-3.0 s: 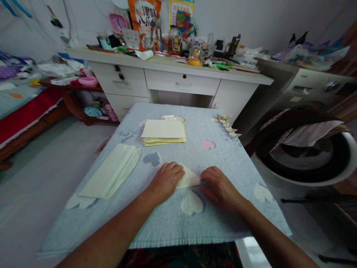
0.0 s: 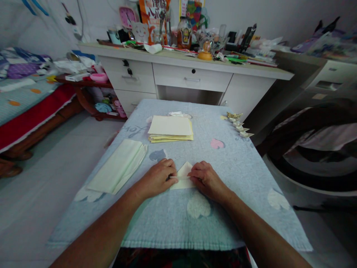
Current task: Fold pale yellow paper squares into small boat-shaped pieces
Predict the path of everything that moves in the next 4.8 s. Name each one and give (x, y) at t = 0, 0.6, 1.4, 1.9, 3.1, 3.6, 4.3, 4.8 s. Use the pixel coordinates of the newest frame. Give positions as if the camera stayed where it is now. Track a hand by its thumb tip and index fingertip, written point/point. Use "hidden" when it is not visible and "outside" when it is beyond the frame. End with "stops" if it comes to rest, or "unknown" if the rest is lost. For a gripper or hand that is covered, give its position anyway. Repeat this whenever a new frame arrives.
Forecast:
left hand: (176, 180)/(175, 181) (183, 181)/(183, 179) (185, 182)/(186, 177) (187, 180)/(190, 179) (175, 175)/(179, 171) (176, 178)/(177, 180) (169, 176)/(171, 173) (181, 179)/(179, 165)
right hand: (191, 178)/(188, 180) (190, 177)/(190, 180) (197, 177)/(200, 178) (198, 175)/(198, 176) (198, 173)/(200, 171) (190, 175)/(191, 177) (184, 177)/(190, 174) (184, 176)/(191, 173)

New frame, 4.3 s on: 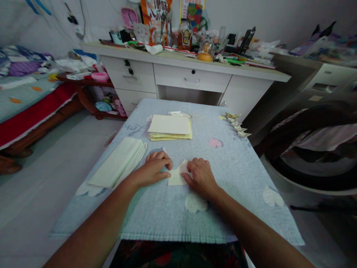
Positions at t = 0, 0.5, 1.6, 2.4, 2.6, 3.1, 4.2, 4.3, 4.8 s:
pale yellow folded paper: (179, 175) (180, 174) (186, 173) (194, 163) (199, 159) (191, 163) (186, 164) stops
left hand: (168, 173)/(170, 170) (179, 176)/(177, 162) (176, 175)/(178, 169) (189, 171)/(188, 168) (187, 172)/(187, 162) (184, 173)/(188, 159) (179, 172)/(181, 174) (180, 171)/(180, 174) (178, 166)/(176, 169)
right hand: (183, 174)/(188, 171) (183, 174)/(189, 170) (193, 177)/(195, 168) (193, 169)/(192, 162) (199, 164)/(197, 160) (203, 166)/(199, 165) (195, 172)/(189, 169) (195, 170)/(190, 170) (197, 163)/(198, 164)

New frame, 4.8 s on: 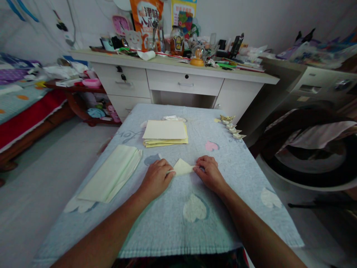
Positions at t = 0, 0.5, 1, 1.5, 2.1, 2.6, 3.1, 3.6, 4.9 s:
left hand: (175, 172)/(173, 176) (173, 171)/(170, 175) (173, 171)/(168, 175) (170, 172)/(165, 175) (169, 172)/(170, 169) (177, 180)/(184, 177) (178, 179)/(184, 177) (177, 179)/(184, 176) (158, 189)/(167, 179)
right hand: (195, 168)/(195, 169) (195, 167)/(196, 169) (195, 167)/(197, 170) (195, 166)/(197, 170) (195, 167)/(198, 170) (195, 167)/(198, 170) (199, 163)/(200, 167) (191, 175)/(184, 176) (181, 196)/(180, 174)

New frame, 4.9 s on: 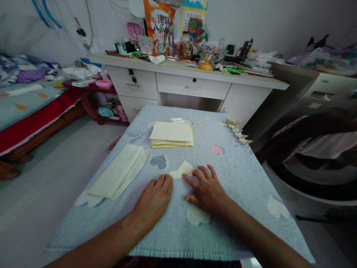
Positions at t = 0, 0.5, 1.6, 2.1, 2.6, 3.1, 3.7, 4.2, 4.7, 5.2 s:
pale yellow folded paper: (184, 170) (186, 171) (189, 170) (186, 167) (185, 163) (188, 164) (189, 166) (190, 168) (186, 170) (187, 172)
left hand: (163, 189)/(172, 180) (160, 189)/(171, 180) (184, 178)/(189, 167) (181, 172)/(186, 169) (176, 162)/(175, 162) (188, 173)/(186, 162) (187, 176)/(189, 165) (183, 177)/(186, 162) (184, 170)/(186, 157) (184, 170)/(187, 160)
right hand: (185, 198)/(184, 176) (201, 195)/(200, 175) (192, 177)/(190, 168) (188, 176)/(186, 171) (192, 167)/(191, 170) (193, 169)/(191, 170) (192, 172)/(191, 168) (192, 171)/(193, 168) (192, 173)/(189, 164) (193, 172)/(187, 159)

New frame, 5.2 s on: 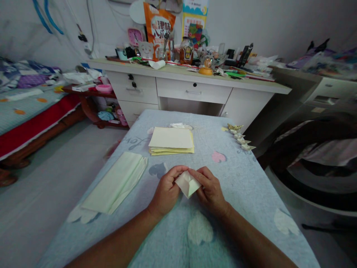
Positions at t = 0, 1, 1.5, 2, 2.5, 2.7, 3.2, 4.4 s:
pale yellow folded paper: (188, 183) (193, 191) (192, 191) (195, 193) (196, 194) (197, 191) (191, 183) (197, 178)
left hand: (186, 181)/(189, 170) (187, 174)/(187, 181) (186, 175)/(184, 181) (189, 179)/(187, 182) (189, 181)/(186, 182) (188, 181)/(189, 177) (188, 180)/(189, 174) (190, 181)/(191, 177)
right hand: (195, 184)/(188, 170) (189, 190)/(186, 178) (193, 186)/(191, 183) (192, 186)/(194, 186) (192, 187)/(193, 187) (193, 186)/(195, 184) (198, 182)/(195, 175) (198, 174)/(194, 171)

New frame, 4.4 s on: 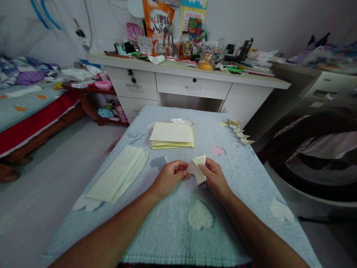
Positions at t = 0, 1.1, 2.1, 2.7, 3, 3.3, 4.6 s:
pale yellow folded paper: (197, 169) (197, 166) (195, 169) (193, 175) (192, 177) (193, 178) (189, 166)
left hand: (190, 172)/(191, 168) (189, 172)/(189, 169) (185, 168)/(185, 165) (189, 171)/(189, 171) (188, 173)/(189, 175) (192, 175)/(192, 175) (190, 175)/(187, 161)
right hand: (197, 165)/(194, 163) (195, 171)/(197, 164) (204, 164)/(201, 157) (198, 170)/(200, 170) (194, 173)/(193, 173) (196, 169)/(195, 172) (196, 176)/(191, 175)

